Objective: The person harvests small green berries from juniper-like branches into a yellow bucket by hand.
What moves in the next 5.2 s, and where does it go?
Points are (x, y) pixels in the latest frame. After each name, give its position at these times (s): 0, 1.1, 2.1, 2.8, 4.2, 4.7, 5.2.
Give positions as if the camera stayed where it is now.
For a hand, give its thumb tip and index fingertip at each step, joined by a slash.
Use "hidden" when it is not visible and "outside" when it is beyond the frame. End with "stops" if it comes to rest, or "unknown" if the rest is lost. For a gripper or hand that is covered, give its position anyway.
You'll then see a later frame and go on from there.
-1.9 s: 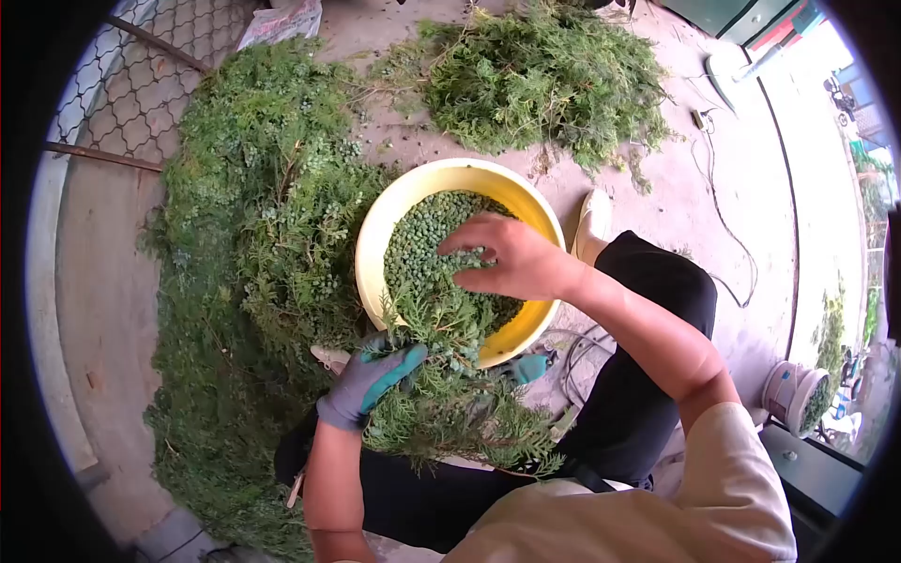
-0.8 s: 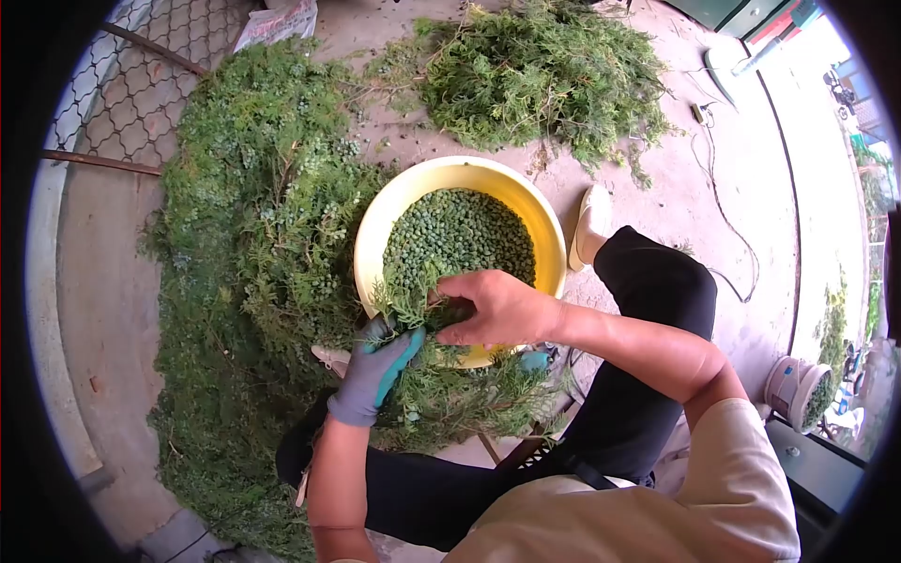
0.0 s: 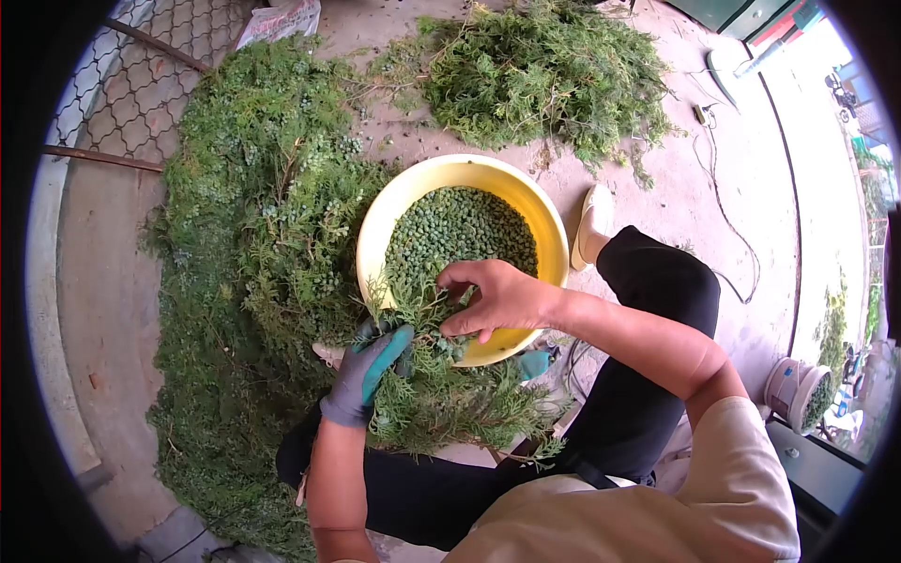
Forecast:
leafy juniper branch with green berries: (436, 369) (435, 363) (442, 377) (429, 374) (426, 364) (418, 364) (425, 356)
left hand: (403, 330)/(404, 323) (401, 350)/(412, 322) (411, 338)/(424, 335) (394, 339)/(406, 353) (391, 305)/(411, 290) (398, 327)/(401, 306) (395, 319)/(399, 315)
right hand: (448, 317)/(444, 298) (453, 331)/(441, 317) (448, 345)/(441, 317) (460, 272)/(448, 247) (431, 297)/(426, 277) (425, 308)/(422, 295) (446, 275)/(451, 274)

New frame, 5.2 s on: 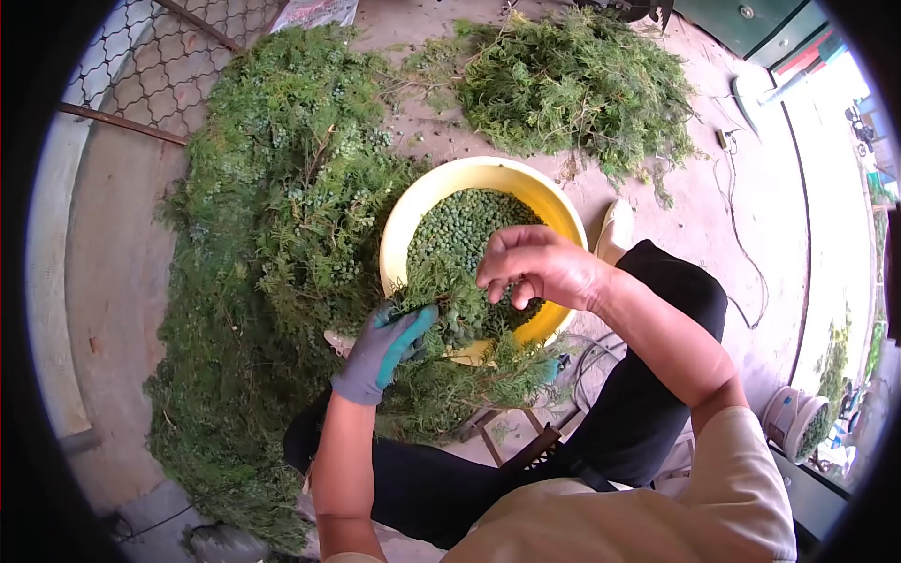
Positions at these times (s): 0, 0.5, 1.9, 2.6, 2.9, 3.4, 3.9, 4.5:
left hand: (429, 307)/(431, 305) (448, 314)/(449, 312) (440, 328)/(448, 310) (418, 320)/(429, 302) (429, 311)/(427, 283) (427, 300)/(426, 278) (438, 310)/(438, 288) (416, 328)/(422, 302)
right hand: (489, 266)/(493, 266) (468, 311)/(469, 289) (481, 311)/(491, 317) (471, 319)/(462, 287) (467, 311)/(453, 266) (475, 294)/(460, 270) (471, 309)/(466, 293) (502, 223)/(497, 221)

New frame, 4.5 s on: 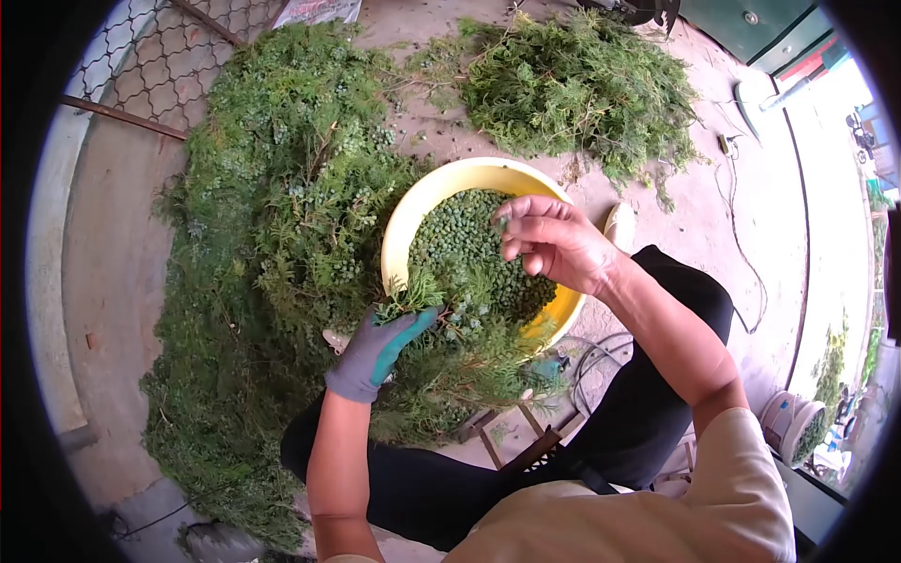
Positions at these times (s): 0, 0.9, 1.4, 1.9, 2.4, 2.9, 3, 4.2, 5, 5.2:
leafy juniper branch with green berries: (450, 346) (450, 358) (451, 366) (448, 364) (450, 368) (450, 374) (451, 374) (461, 358) stops
left hand: (421, 331)/(427, 304) (427, 331)/(430, 306) (430, 341)/(435, 315) (430, 345)/(433, 319) (424, 346)/(425, 315) (438, 355)/(450, 326) (439, 355)/(451, 327) (441, 329)/(443, 303) (428, 322)/(428, 290) (438, 329)/(440, 296)
right hand: (514, 226)/(508, 224) (505, 254)/(503, 258) (479, 351)/(469, 328) (491, 335)/(491, 324) (486, 316)/(482, 313) (471, 337)/(468, 325) (472, 345)/(472, 332) (474, 316)/(473, 309) (460, 323)/(456, 323) (463, 333)/(463, 341)

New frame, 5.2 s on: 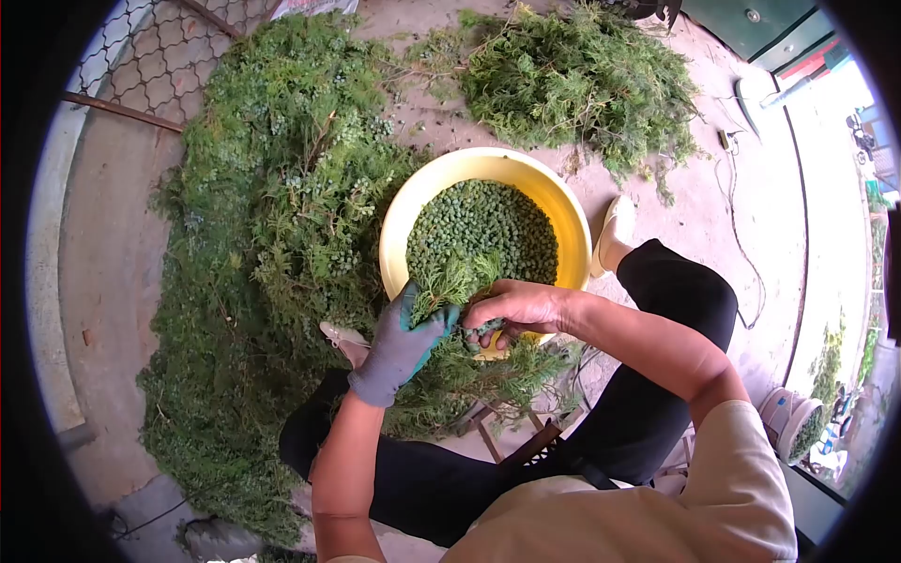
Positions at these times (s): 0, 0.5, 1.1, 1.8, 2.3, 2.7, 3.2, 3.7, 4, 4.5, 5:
leafy juniper branch with green berries: (462, 346) (434, 326) (448, 334) (453, 331) (455, 330) (438, 330) (459, 334) (427, 321) (414, 326) (395, 317) (421, 296)
left hand: (439, 319)/(441, 286) (378, 305)/(372, 277) (411, 306)/(408, 276) (413, 307)/(409, 269) (423, 300)/(420, 267) (402, 289)/(398, 261) (421, 301)/(419, 272) (370, 291)/(368, 270) (299, 281)/(329, 279) (259, 266)/(299, 268) (469, 419)/(469, 379)
right hand: (466, 323)/(464, 332) (500, 294)/(494, 307) (481, 320)/(484, 321) (506, 297)/(503, 281) (457, 314)/(448, 308) (501, 287)/(507, 297) (468, 332)/(448, 305) (518, 283)/(516, 302) (512, 253)/(517, 209) (472, 283)/(479, 235) (487, 239)/(486, 205)

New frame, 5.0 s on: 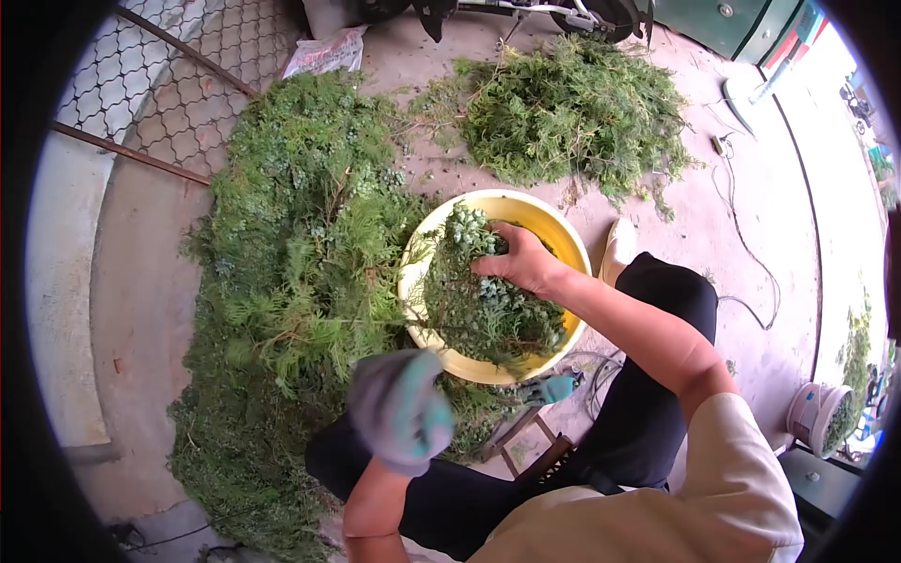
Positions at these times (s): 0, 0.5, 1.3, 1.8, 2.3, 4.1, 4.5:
leafy juniper branch with green berries: (415, 310) (417, 282) (394, 290) (394, 335) (397, 322) (400, 346) (407, 333)
left hand: (440, 389)/(435, 354) (454, 296)/(440, 257) (440, 304)/(436, 294) (439, 329)/(439, 305) (452, 341)/(452, 335) (414, 373)/(424, 353) (441, 352)/(453, 337)
right hand: (473, 266)/(474, 239) (475, 270)/(473, 236) (486, 258)/(488, 234) (471, 306)/(458, 285) (492, 300)/(483, 293) (486, 328)/(462, 303) (483, 332)/(477, 320)

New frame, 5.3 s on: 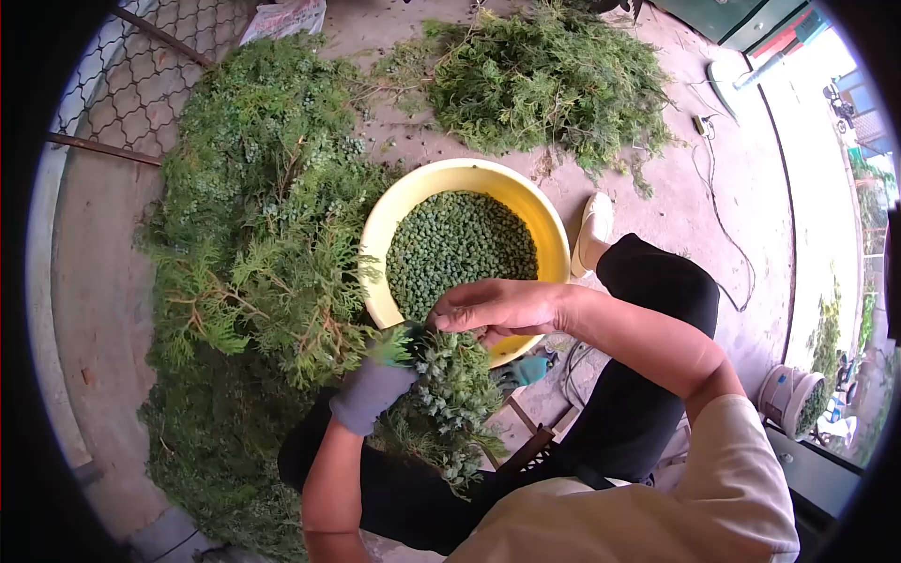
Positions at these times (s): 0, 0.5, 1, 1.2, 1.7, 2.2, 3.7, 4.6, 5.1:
leafy juniper branch with green berries: (369, 341) (356, 395) (360, 395) (363, 395) (359, 393) (358, 396) (358, 385) (366, 384) (388, 364)
left hand: (416, 356)/(426, 334) (424, 350)/(426, 341) (433, 350)/(432, 349) (428, 354)/(428, 353) (425, 357)/(424, 364) (442, 371)/(440, 367) (410, 366)/(410, 349) (392, 357)/(396, 338) (422, 329)/(427, 325)
right hand: (444, 328)/(439, 327) (457, 293)/(456, 298) (451, 350)/(451, 336) (478, 344)/(482, 342) (464, 333)/(464, 329) (460, 306)/(454, 309) (487, 329)/(490, 337) (492, 322)/(478, 273) (463, 329)/(458, 326)

